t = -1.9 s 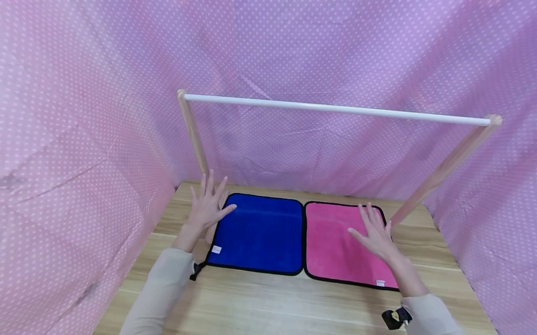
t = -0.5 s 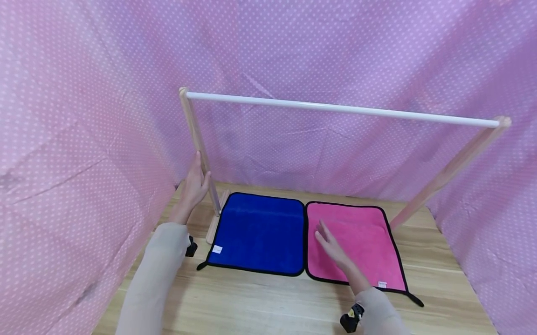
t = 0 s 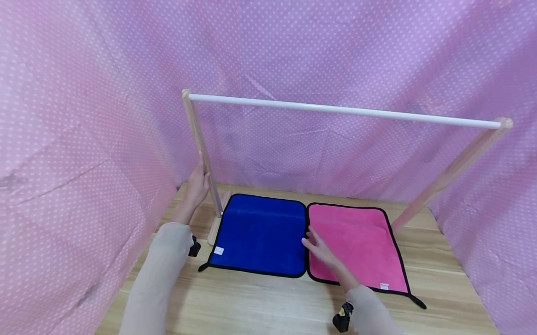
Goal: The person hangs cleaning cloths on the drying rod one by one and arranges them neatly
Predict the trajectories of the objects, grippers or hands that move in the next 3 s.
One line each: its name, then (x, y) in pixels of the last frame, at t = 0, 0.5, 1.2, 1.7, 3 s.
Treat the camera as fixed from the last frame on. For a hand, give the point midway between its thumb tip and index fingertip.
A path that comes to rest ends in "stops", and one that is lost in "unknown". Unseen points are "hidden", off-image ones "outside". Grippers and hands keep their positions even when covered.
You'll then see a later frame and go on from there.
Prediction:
right hand: (305, 235) (303, 235) (299, 235) (297, 235) (282, 201)

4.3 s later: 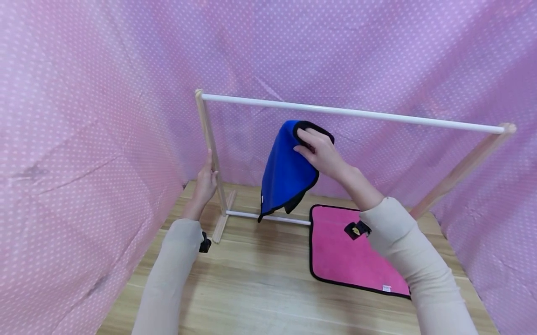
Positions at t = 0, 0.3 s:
blue cleaning cloth: (288, 169) (290, 156)
right hand: (294, 144) (294, 124)

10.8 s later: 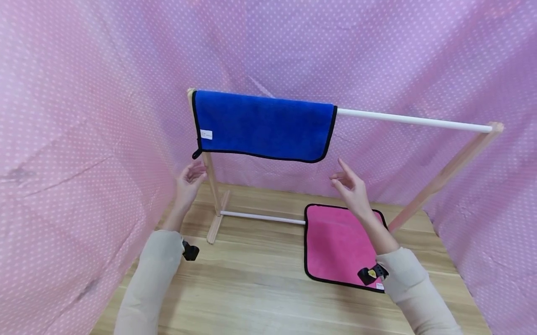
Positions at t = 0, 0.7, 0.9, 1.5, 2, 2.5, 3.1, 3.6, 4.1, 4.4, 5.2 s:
right hand: (336, 170) (345, 185) (348, 191) (355, 207) (366, 212) (372, 222) (382, 235) (392, 243) (394, 251) (395, 253) (388, 254)

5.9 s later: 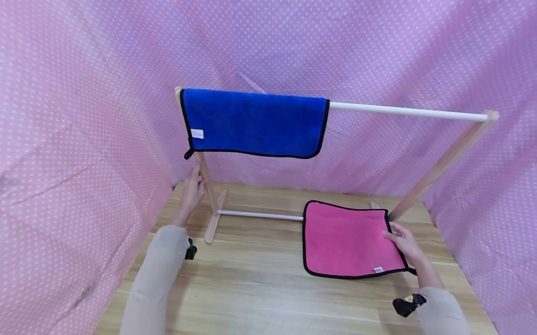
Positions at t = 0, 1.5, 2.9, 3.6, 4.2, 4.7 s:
pink cleaning cloth: (349, 240) (364, 223) (383, 191) (404, 151) (412, 136) (407, 137)
right hand: (383, 230) (387, 197) (415, 157) (446, 104) (450, 76) (444, 76)

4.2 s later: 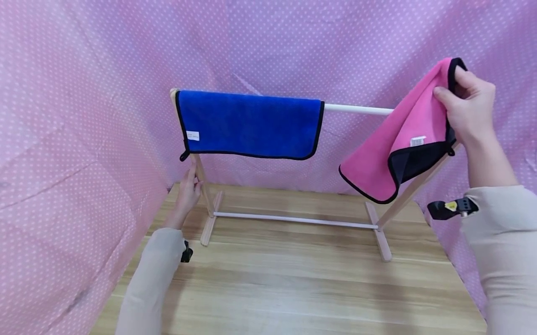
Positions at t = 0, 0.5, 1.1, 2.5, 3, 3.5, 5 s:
left hand: (194, 170) (194, 171) (194, 172) (289, 196) (325, 198) (341, 198) (346, 155)
right hand: (441, 78) (435, 78) (432, 85) stops

